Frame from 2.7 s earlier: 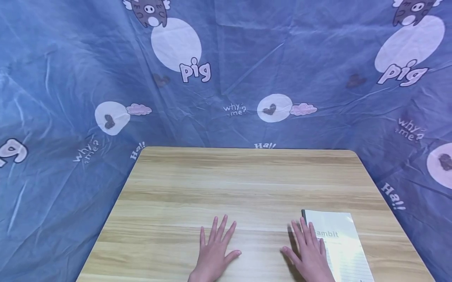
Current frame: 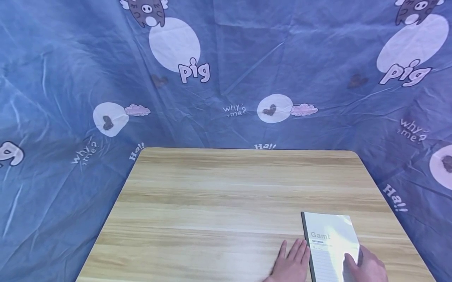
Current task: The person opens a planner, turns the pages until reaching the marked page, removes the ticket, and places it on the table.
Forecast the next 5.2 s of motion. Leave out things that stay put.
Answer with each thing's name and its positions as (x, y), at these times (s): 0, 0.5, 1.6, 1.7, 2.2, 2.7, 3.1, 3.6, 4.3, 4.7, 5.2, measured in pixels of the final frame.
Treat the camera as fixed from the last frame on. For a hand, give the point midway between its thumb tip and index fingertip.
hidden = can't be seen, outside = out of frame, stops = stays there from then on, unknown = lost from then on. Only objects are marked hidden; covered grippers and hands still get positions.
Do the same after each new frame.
white Gambit notebook: (333, 250) (328, 248) (304, 237) (302, 236) (292, 231) (283, 227) (275, 222) (266, 218) (256, 212) (252, 210) (251, 210)
left hand: (320, 268) (314, 268) (290, 254) (288, 253) (277, 248) unknown
right hand: (363, 255) (357, 252) (331, 238) (329, 237) (318, 232) (307, 227) (299, 223) (289, 218) (279, 213) (274, 211) (273, 211)

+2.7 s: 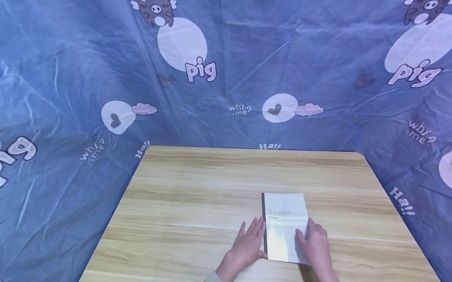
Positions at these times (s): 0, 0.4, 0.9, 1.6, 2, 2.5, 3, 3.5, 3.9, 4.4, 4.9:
white Gambit notebook: (287, 226) (279, 222) (270, 217) (260, 212) (256, 209) (255, 209) (255, 210) (255, 209) (255, 209) (254, 207) (251, 207)
right hand: (312, 228) (303, 223) (293, 218) (283, 213) (279, 211) (277, 210) (277, 210) (277, 210) (277, 209) (271, 203) (261, 200)

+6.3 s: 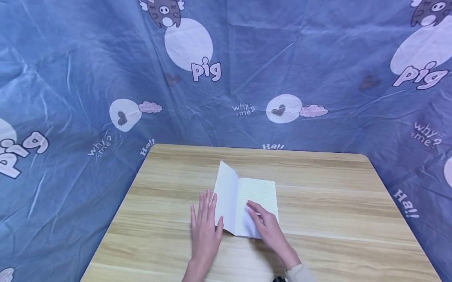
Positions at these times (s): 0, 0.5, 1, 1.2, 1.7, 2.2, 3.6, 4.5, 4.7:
left hand: (223, 209) (223, 215) (229, 223) (231, 224) stops
right hand: (253, 208) (266, 212) (270, 220) stops

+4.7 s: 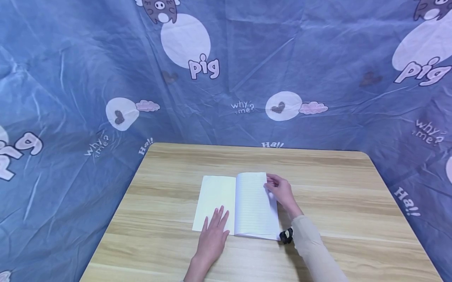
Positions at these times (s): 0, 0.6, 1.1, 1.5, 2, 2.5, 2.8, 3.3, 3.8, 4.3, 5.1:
right hand: (271, 180) (272, 179) (266, 178) (262, 178) (254, 178) (248, 179) (246, 178) (252, 181) (263, 185) (269, 188) (271, 185)

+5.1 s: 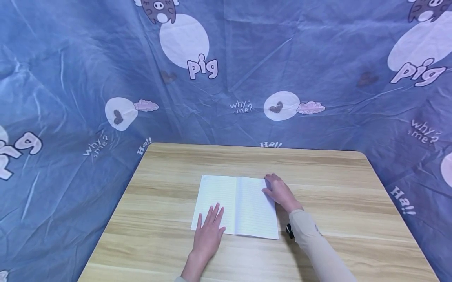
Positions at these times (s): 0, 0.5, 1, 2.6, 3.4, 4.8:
right hand: (270, 184) (269, 184) (270, 183) (270, 180) (263, 176) (254, 177)

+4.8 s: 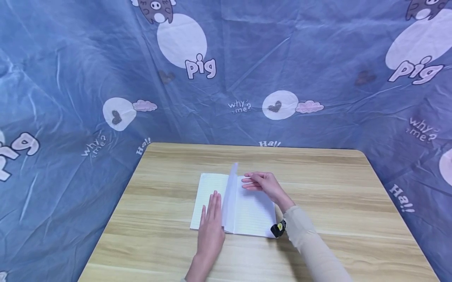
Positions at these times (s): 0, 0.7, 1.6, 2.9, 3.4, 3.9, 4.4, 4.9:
left hand: (222, 213) (218, 210) (233, 221) unknown
right hand: (253, 176) (262, 178) (268, 185) (269, 182) (269, 182) (268, 182) (268, 180) (271, 179)

